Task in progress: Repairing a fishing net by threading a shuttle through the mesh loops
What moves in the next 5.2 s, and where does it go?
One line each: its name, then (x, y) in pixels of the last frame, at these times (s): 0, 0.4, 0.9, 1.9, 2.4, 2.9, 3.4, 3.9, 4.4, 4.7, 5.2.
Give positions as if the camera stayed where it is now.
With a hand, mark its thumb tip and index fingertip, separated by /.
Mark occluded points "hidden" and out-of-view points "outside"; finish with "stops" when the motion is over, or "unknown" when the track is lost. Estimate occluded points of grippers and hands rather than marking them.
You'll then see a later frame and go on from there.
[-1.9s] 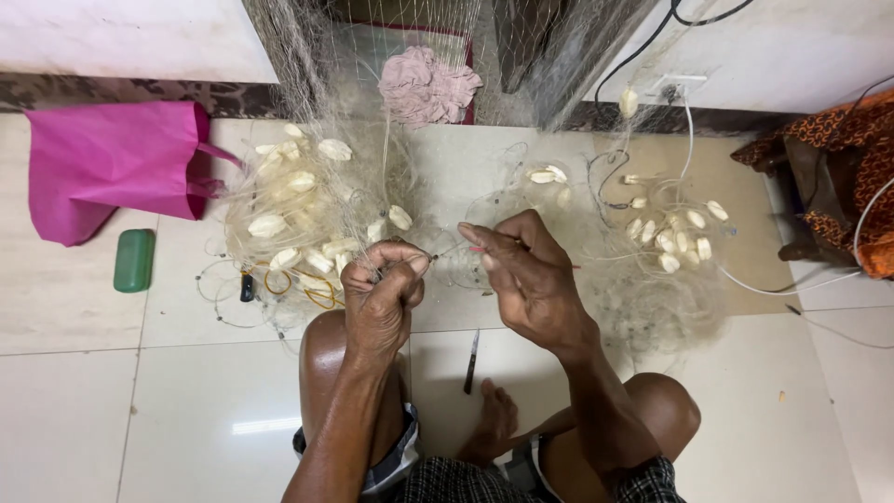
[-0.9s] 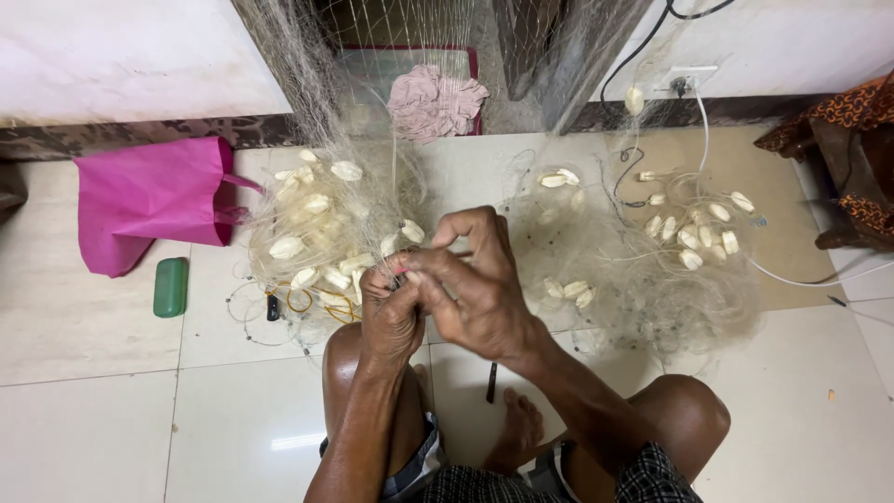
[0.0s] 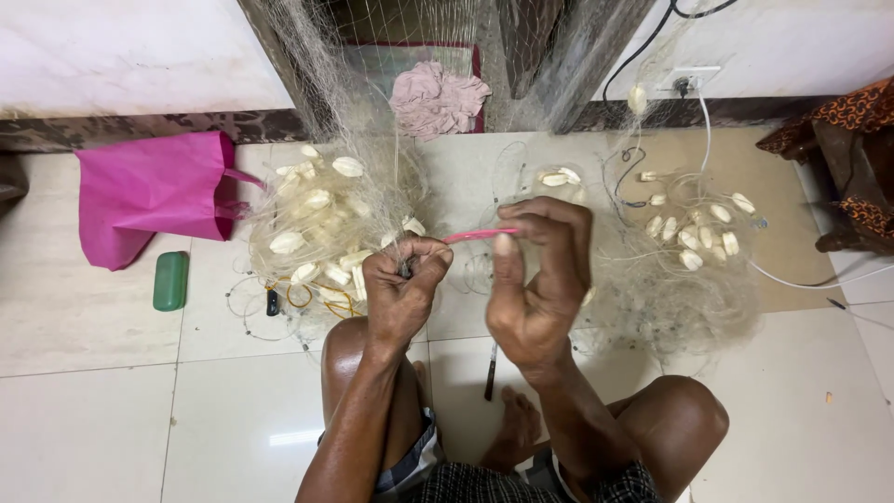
pink netting shuttle: (478, 235) (662, 272) (515, 277) (499, 281) (490, 284) (440, 302) (479, 279) (493, 297) (488, 277) (492, 273) (502, 262)
translucent fishing net with floats: (380, 200) (367, 199) (358, 202) (354, 207) (351, 213) stops
left hand: (449, 258)/(447, 258) (419, 269)/(423, 260) (414, 271)/(413, 268) (418, 277)/(419, 271) (412, 274)/(411, 270) stops
right hand: (507, 231)/(495, 226) (704, 284)/(734, 256) (467, 282)/(465, 276) (584, 257)/(582, 264) (452, 276)/(438, 280) (443, 300)/(436, 301) (454, 271)/(454, 267) (460, 288)/(449, 292) (450, 266)/(437, 272) (455, 263)/(440, 269) (461, 252)/(443, 261)

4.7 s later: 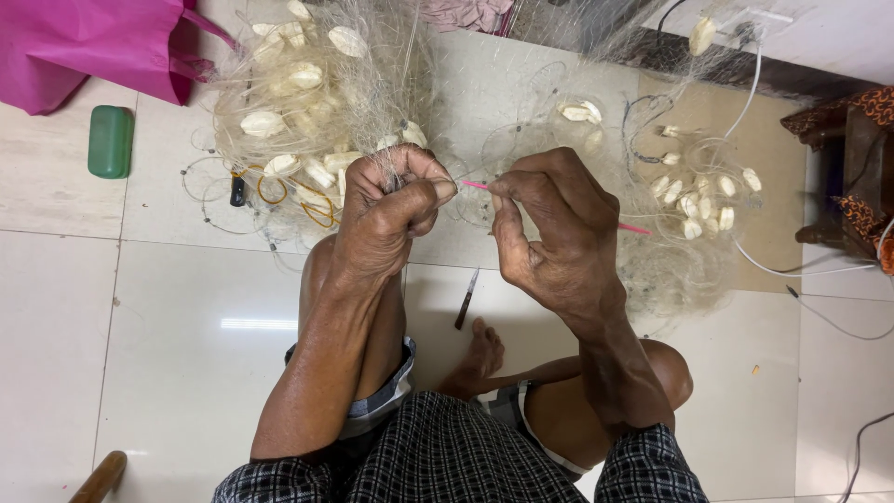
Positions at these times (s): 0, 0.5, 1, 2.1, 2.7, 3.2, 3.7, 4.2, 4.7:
pink netting shuttle: (555, 207) (570, 194) (555, 203) (473, 274) (570, 292) (749, 355) (820, 393) (826, 409) (830, 369)
left hand: (446, 193)/(440, 191) (445, 195)/(442, 193) (445, 196)/(439, 194) (452, 196)/(448, 194) (440, 192)/(436, 190) (440, 203)/(440, 203) (435, 202)/(436, 201) (430, 202)/(428, 201) (441, 202)/(439, 199)
right hand: (508, 186)/(491, 190) (517, 173)/(496, 181) (508, 183)/(480, 181) (478, 275)/(467, 275) (584, 324)/(569, 290) (848, 340)/(823, 333) (891, 416)/outside (785, 409)/(780, 401) (832, 330)/(829, 351)

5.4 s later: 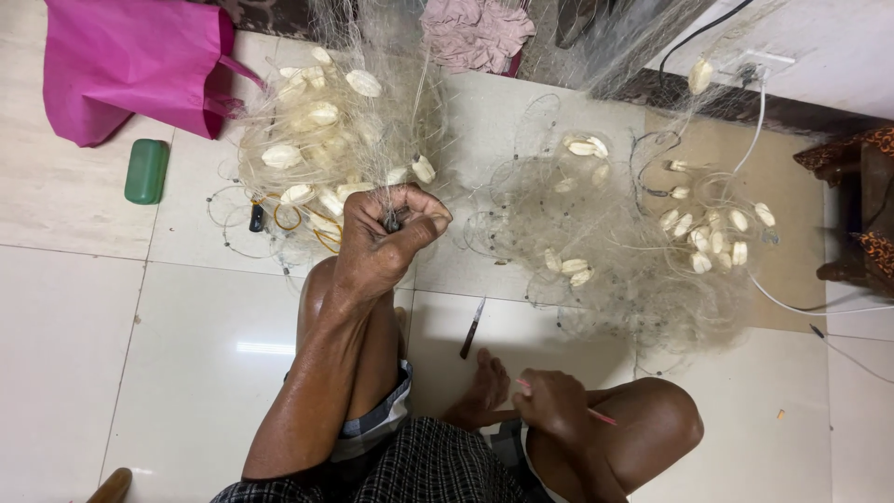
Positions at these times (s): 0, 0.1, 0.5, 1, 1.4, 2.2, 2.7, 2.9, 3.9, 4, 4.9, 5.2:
pink netting shuttle: (566, 401) (561, 404) (543, 405) (456, 387) (454, 385) (449, 384) (528, 341) (569, 324) (533, 255) (538, 253) (521, 240) (509, 242)
translucent fishing net with floats: (387, 140) (386, 138) (390, 136) (398, 133) (405, 130) (401, 128) (386, 122) (380, 123) (371, 119) (377, 120) (360, 125) (353, 124)
left hand: (438, 226)/(442, 222) (436, 230)/(443, 220) (442, 237)/(449, 209) (448, 237)/(448, 207) (444, 235)/(446, 210) (421, 211)/(421, 210) (380, 183)/(400, 178) (379, 184)/(404, 184) (389, 200)/(410, 193) (383, 199)/(403, 189) (327, 192)/(346, 181) (327, 186)/(345, 179)
right hand: (522, 393)/(527, 391) (514, 399)/(527, 401) (493, 404)/(509, 401) (438, 401)/(467, 400) (429, 400)/(461, 401) (441, 394)/(458, 400) (511, 336)/(509, 344) (546, 300)/(552, 297) (493, 229)/(488, 234) (499, 224)/(495, 231) (481, 209)/(480, 213) (465, 214)/(466, 217)

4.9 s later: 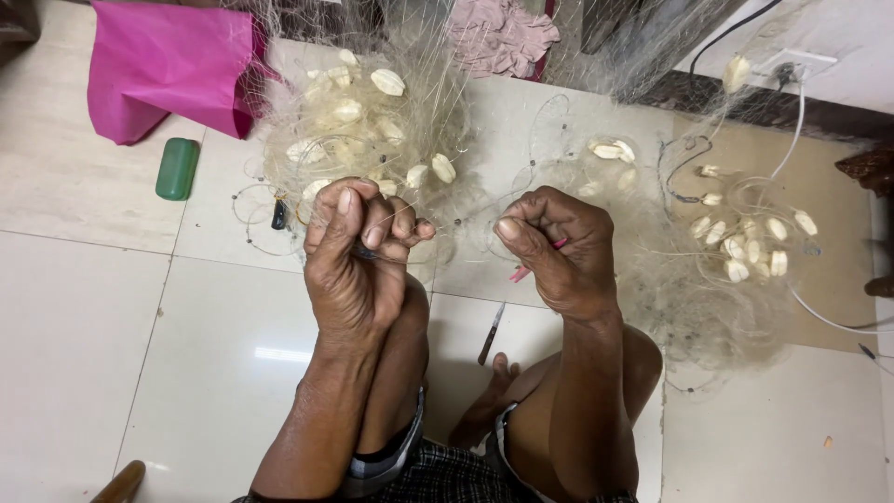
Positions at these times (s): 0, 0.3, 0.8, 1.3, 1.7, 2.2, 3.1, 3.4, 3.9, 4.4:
pink netting shuttle: (545, 254) (532, 256) (546, 251) (603, 235) (487, 338) (516, 332) (606, 144) (561, 142) (449, 215) (397, 268)
translucent fishing net with floats: (380, 131) (373, 130) (383, 121) (351, 122) (309, 135) (328, 133) (326, 140) stops
left hand: (344, 200)/(364, 189) (344, 194)/(363, 187) (417, 209)/(413, 180) (370, 199)/(380, 191) (365, 205)/(376, 196) (370, 209)/(377, 202) (386, 220)/(392, 210) (390, 225)/(397, 219) (403, 224)/(416, 220) (409, 232)/(412, 232)
right hand: (503, 221)/(502, 224) (487, 226)/(487, 229) (495, 221)/(492, 224) (695, 182)/(673, 148) (560, 284)/(539, 289) (557, 306)/(519, 305) (559, 162)/(525, 152) (519, 160)/(493, 169) (458, 230)/(443, 199) (352, 297)/(352, 311)

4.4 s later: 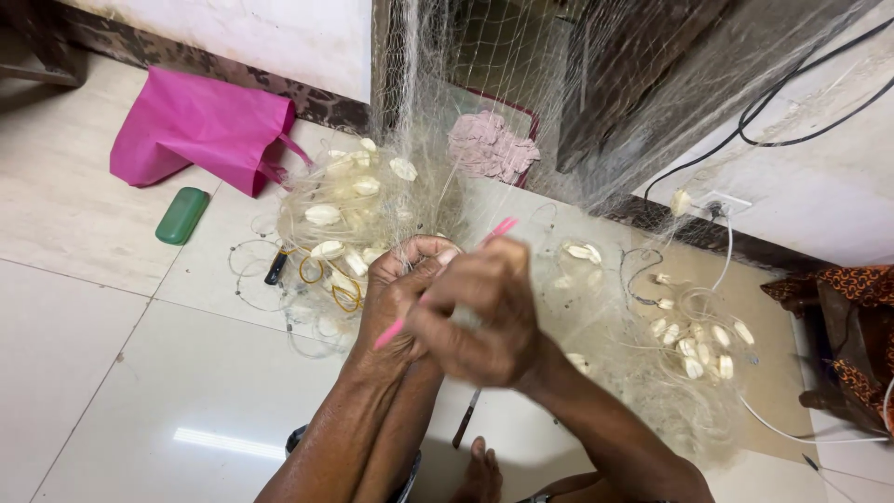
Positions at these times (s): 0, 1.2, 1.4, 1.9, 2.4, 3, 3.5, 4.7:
pink netting shuttle: (444, 284) (686, 451) (652, 427) (536, 432) (565, 298) (527, 273) (544, 277) (485, 298)
left hand: (450, 262)/(452, 264) (423, 250)/(428, 247) (419, 249)/(427, 245) (423, 250)/(431, 247) (431, 254)/(436, 249) (436, 253)/(444, 251) (437, 254)/(445, 252) (445, 263)/(455, 241)
right hand: (407, 303)/(406, 314) (703, 419)/(699, 436) (637, 413)/(617, 447) (513, 428)/(517, 443) (560, 307)/(551, 272) (501, 257)/(495, 254) (519, 264)/(509, 260) (485, 266)/(501, 258)

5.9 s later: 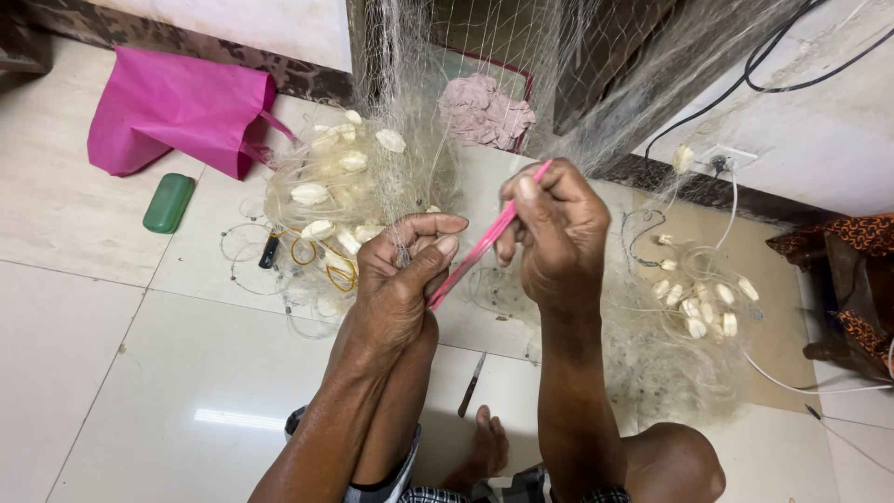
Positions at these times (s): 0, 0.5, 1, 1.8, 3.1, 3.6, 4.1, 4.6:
pink netting shuttle: (490, 235) (712, 229) (811, 462) (747, 440) (524, 275) (532, 283) (529, 274) (529, 257)
left hand: (450, 244)/(452, 224) (440, 243)/(448, 229) (425, 236)/(436, 222) (411, 226)/(427, 219) (427, 225)/(439, 221) (424, 222)/(436, 218) (430, 225)/(441, 224) (436, 232)/(446, 232)
right hand: (535, 182)/(520, 189) (832, 247)/(792, 223) (892, 472)/(891, 476) (815, 414)/(800, 417) (508, 244)/(505, 245) (512, 252)/(511, 251) (479, 263)/(480, 253) (480, 235)/(481, 232)

